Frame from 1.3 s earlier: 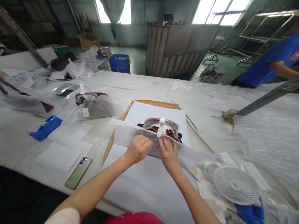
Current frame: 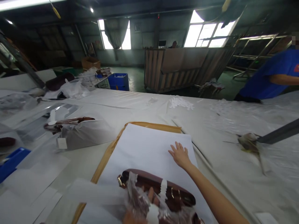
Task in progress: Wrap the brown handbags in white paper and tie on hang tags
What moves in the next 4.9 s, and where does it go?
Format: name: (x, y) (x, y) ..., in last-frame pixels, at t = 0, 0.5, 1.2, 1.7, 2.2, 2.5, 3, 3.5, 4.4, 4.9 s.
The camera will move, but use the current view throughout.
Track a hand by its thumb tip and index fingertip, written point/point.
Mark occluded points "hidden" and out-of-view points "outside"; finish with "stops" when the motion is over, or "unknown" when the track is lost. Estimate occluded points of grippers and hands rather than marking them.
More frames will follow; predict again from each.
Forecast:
brown leather handbag: (158, 199) (146, 180) (158, 199) (157, 212) (158, 213) (156, 212) (157, 206) (156, 203) (153, 199) (152, 199)
white wrapping paper sheet: (147, 168) (149, 158) (146, 188) outside outside outside outside (148, 223) outside outside
left hand: (152, 211)/(158, 198) (151, 176)/(156, 167) outside/(158, 197) (153, 206)/(157, 180) (151, 205)/(155, 186) (152, 200)/(156, 185) (155, 199)/(159, 188) (148, 197)/(154, 189) outside outside
right hand: (170, 150)/(171, 145) (164, 138)/(163, 139) (164, 158)/(167, 157) (157, 206)/(149, 183) (162, 203)/(170, 205) (164, 196)/(168, 195) (162, 169)/(168, 173) (195, 177)/(192, 179) outside/(144, 207) outside/(145, 206)

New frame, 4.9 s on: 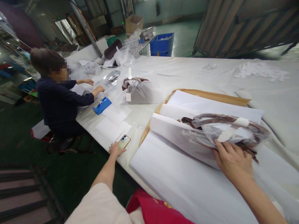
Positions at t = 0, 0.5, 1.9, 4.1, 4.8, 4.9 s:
smartphone in green case: (123, 143) (123, 150) (168, 187) hidden hidden hidden
left hand: (125, 149)/(118, 144) (125, 150)/(123, 149) (166, 182)/(182, 196) unknown
right hand: (216, 149)/(217, 140) (216, 150)/(217, 140) (218, 155)/(219, 142) (223, 157)/(222, 145) (221, 155)/(222, 145) (225, 153)/(222, 147)

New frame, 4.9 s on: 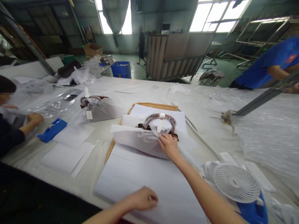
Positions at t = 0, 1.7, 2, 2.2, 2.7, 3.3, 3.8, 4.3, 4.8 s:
brown leather handbag: (158, 133) (156, 139) (157, 139) (159, 139) (160, 137) (156, 135) (154, 134) (155, 136) (157, 137)
white wrapping paper sheet: (150, 142) (153, 146) (154, 147) (156, 147) (158, 146) (152, 143) (149, 142) (149, 144) (153, 146)
strip of clear tape: hidden (270, 223) outside outside (214, 193) (155, 141) hidden hidden hidden
left hand: (160, 196)/(162, 193) (155, 150)/(161, 142) (154, 150)/(161, 142) (155, 150)/(162, 143) (151, 145)/(160, 140) (149, 145)/(155, 140) (151, 141)/(156, 134) (156, 142)/(158, 140) (158, 142)/(159, 139)
right hand: (159, 140)/(158, 136) (278, 219)/(275, 220) outside outside (215, 208)/(212, 214) (154, 135)/(153, 138) (154, 136)/(155, 136) (160, 148)/(164, 143) (205, 195)/(207, 190)

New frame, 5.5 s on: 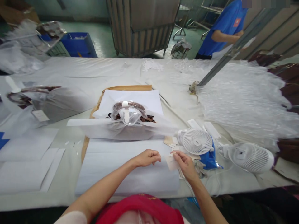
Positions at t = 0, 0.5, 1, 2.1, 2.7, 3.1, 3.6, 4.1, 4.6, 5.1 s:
brown leather handbag: (130, 121) (130, 121) (130, 121) (130, 121) (129, 121) (130, 119) (130, 122) (129, 121) (127, 120) (123, 119)
paper hang tag with string: (171, 162) (175, 169) (140, 154) (129, 144) hidden hidden hidden hidden hidden (119, 137)
left hand: (162, 156)/(161, 161) (159, 157)/(156, 163) (141, 143)/(140, 150) (112, 118)/(113, 117) (110, 123)/(112, 118) (115, 114)/(116, 115) (116, 123)/(116, 119) (113, 124)/(114, 123) (105, 116)/(106, 119) (114, 127)/(115, 130)
right hand: (174, 154)/(171, 154) (173, 158)/(170, 162) (141, 145)/(140, 145) (126, 125)/(129, 128) (119, 125)/(119, 126) (117, 124)/(116, 125) (121, 129)/(120, 129) (115, 122)/(115, 123) (116, 128)/(116, 123) (119, 130)/(121, 127)

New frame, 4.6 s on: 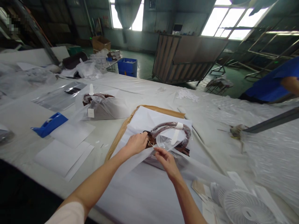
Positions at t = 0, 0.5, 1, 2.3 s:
paper hang tag with string: hidden (156, 166) (149, 157) (156, 152)
left hand: (147, 138)/(146, 140) (155, 153)/(155, 156) (146, 153)/(146, 155) (155, 148)/(155, 150)
right hand: (155, 154)/(153, 148) (157, 158)/(157, 154) (154, 159)/(151, 157) (158, 147)/(157, 149)

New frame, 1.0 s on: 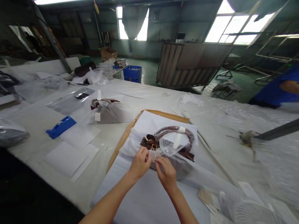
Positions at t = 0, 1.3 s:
paper hang tag with string: (153, 159) (160, 155)
left hand: (150, 155)/(150, 158) (159, 151)/(159, 153)
right hand: (158, 162)/(155, 160) (162, 150)/(161, 152)

